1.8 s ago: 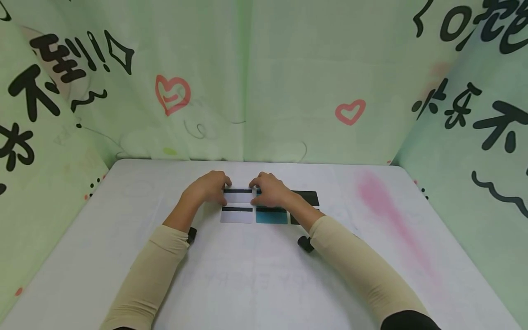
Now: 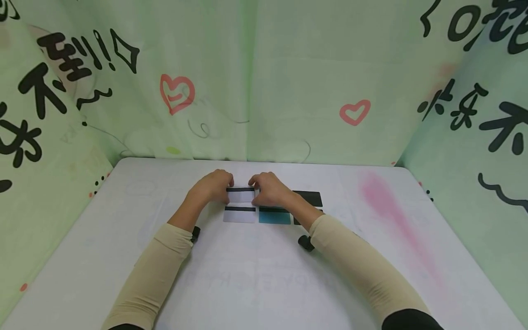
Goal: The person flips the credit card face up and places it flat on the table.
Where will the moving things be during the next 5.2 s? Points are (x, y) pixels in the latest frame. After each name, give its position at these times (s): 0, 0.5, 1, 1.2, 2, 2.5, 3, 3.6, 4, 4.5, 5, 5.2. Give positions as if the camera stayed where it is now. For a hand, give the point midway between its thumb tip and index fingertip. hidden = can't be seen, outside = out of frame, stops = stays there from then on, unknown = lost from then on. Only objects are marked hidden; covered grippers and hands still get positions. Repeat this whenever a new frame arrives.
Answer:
silver credit card: (241, 194) (240, 194) (242, 192) (242, 191) (243, 187) (245, 183) (249, 179) (250, 178) stops
left hand: (237, 193) (237, 192) (241, 192) (241, 191) (241, 186) (243, 185) (248, 184) (250, 185) (246, 184) (242, 185) stops
right hand: (258, 193) (257, 192) (260, 191) (260, 191) (262, 187) (263, 181) (264, 175) (262, 172) (263, 172) (261, 173) (259, 177) (259, 179)

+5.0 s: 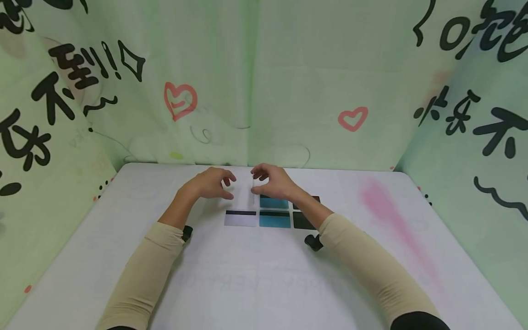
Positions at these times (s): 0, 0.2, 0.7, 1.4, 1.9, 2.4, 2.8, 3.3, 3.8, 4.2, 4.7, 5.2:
silver credit card: (252, 185) (253, 185) (252, 186) (250, 187) (247, 187) (245, 188) (244, 189) (243, 190) (242, 193) (242, 194) stops
right hand: (260, 181) (260, 183) (258, 188) (257, 191) (257, 191) (256, 192) (257, 192) (256, 192) (257, 194) stops

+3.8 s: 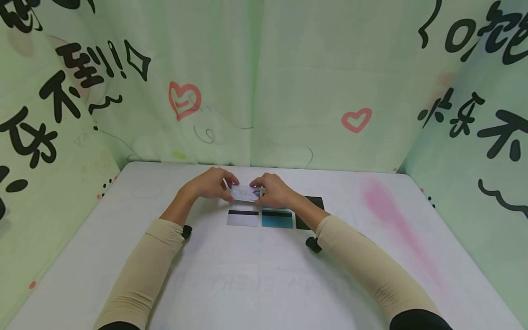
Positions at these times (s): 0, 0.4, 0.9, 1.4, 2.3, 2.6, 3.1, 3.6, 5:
left hand: (244, 192) (243, 193) (243, 194) (242, 196) (243, 196) (243, 196) (243, 196) (243, 196) (244, 214)
right hand: (259, 194) (259, 195) (260, 196) (260, 197) (261, 197) (261, 197) (261, 198) (262, 197) (261, 213)

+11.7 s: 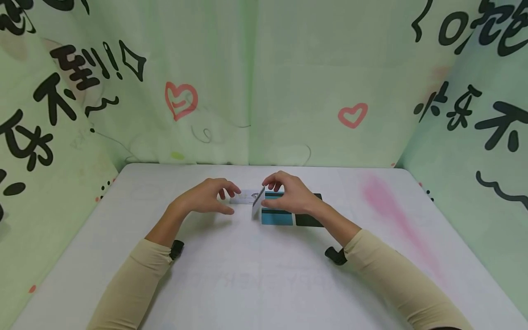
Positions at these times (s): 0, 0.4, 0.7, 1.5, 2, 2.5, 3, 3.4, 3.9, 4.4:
silver credit card: (258, 202) (260, 202) (261, 202) (259, 204) (259, 204) (256, 202) (254, 201) (250, 202) stops
right hand: (271, 194) (268, 195) (266, 196) (263, 201) (263, 203) (260, 205) (260, 205) stops

